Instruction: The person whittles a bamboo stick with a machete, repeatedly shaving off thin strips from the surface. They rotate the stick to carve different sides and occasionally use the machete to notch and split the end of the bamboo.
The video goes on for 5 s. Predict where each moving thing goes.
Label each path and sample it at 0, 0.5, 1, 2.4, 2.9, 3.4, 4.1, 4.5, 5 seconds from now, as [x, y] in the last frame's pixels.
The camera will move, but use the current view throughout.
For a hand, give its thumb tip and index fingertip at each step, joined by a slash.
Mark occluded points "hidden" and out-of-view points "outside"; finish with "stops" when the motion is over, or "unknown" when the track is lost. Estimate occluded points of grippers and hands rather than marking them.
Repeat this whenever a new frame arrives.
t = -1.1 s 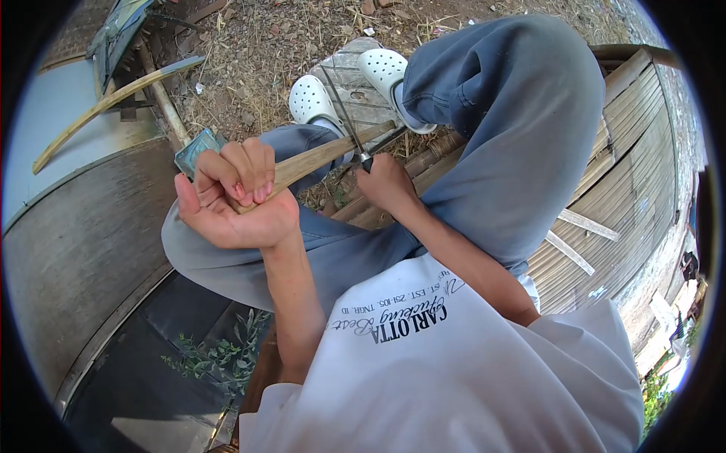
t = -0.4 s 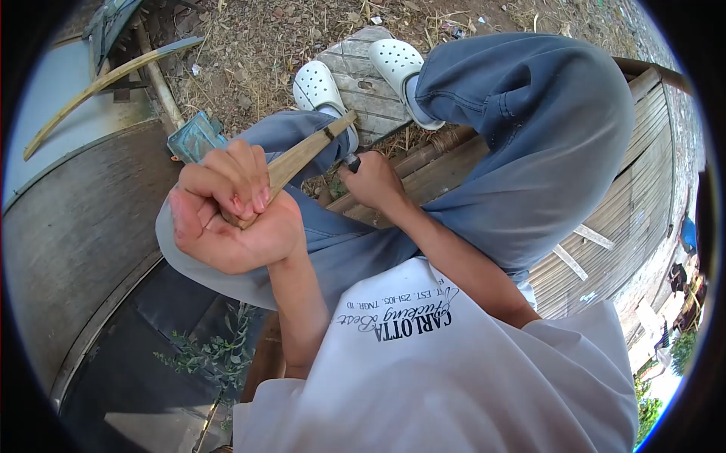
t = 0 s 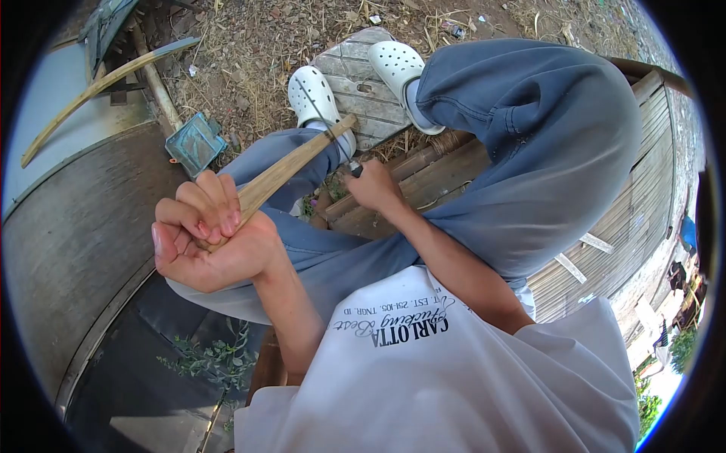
flat bamboo stick: [278, 174] [244, 164] [249, 167] [103, 41] [104, 94] [164, 79] [177, 81] [189, 100] [241, 82]
black-handled machete: [331, 130] [346, 128] [345, 121] hidden [151, 1] [192, 175] [170, 172] outside [187, 180]
left hand: [145, 223]/[193, 236] [125, 194]/[167, 201] [122, 196]/[168, 206] [129, 136]/[191, 132] [149, 203]/[213, 215] [199, 203]/[253, 224] [208, 212]/[256, 226] [237, 241]/[275, 252] [267, 261]/[302, 275]
right hand: [347, 174]/[356, 176] [353, 159]/[360, 161] [348, 157]/[356, 164] outside outside [303, 122]/[299, 91] [293, 81]/[312, 57] outside [326, 120]/[334, 88]

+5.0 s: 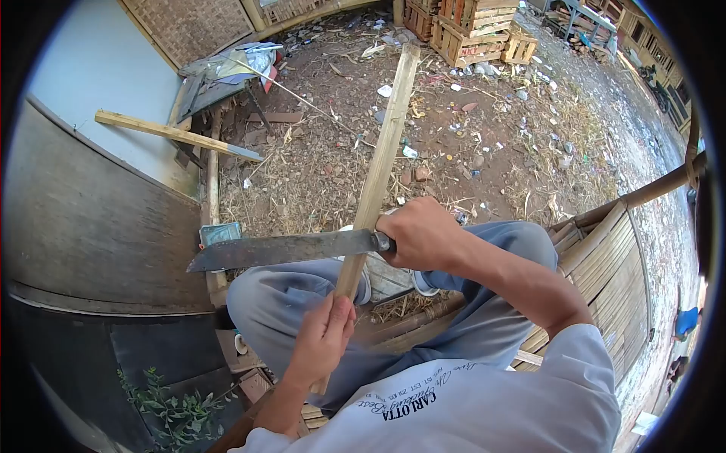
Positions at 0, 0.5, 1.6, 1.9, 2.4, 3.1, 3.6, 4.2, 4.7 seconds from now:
flat bamboo stick: [366, 217] [361, 221] [363, 118] [352, 131] [338, 151] [342, 154] [332, 154] [331, 158] [321, 153]
black-handled machete: [309, 247] [472, 85] [513, 63] [353, 96] [490, 46] [361, 95] [452, 47] [382, 69] [511, 63]
left hand: [346, 295]/[353, 316] [337, 323]/[339, 339] [354, 119]/[341, 140] [350, 138]/[338, 147] [332, 164]/[320, 167] [339, 154]/[327, 177] [322, 154]/[316, 188] [325, 153]/[319, 189] [313, 152]/[308, 187]
right hand: [387, 247]/[394, 234] [466, 100]/[477, 116] [476, 84]/[473, 104] [391, 139]/[417, 147] [496, 64]/[497, 102] [384, 142]/[414, 151] [462, 87]/[464, 125] [403, 116]/[431, 130] [510, 67]/[508, 106]

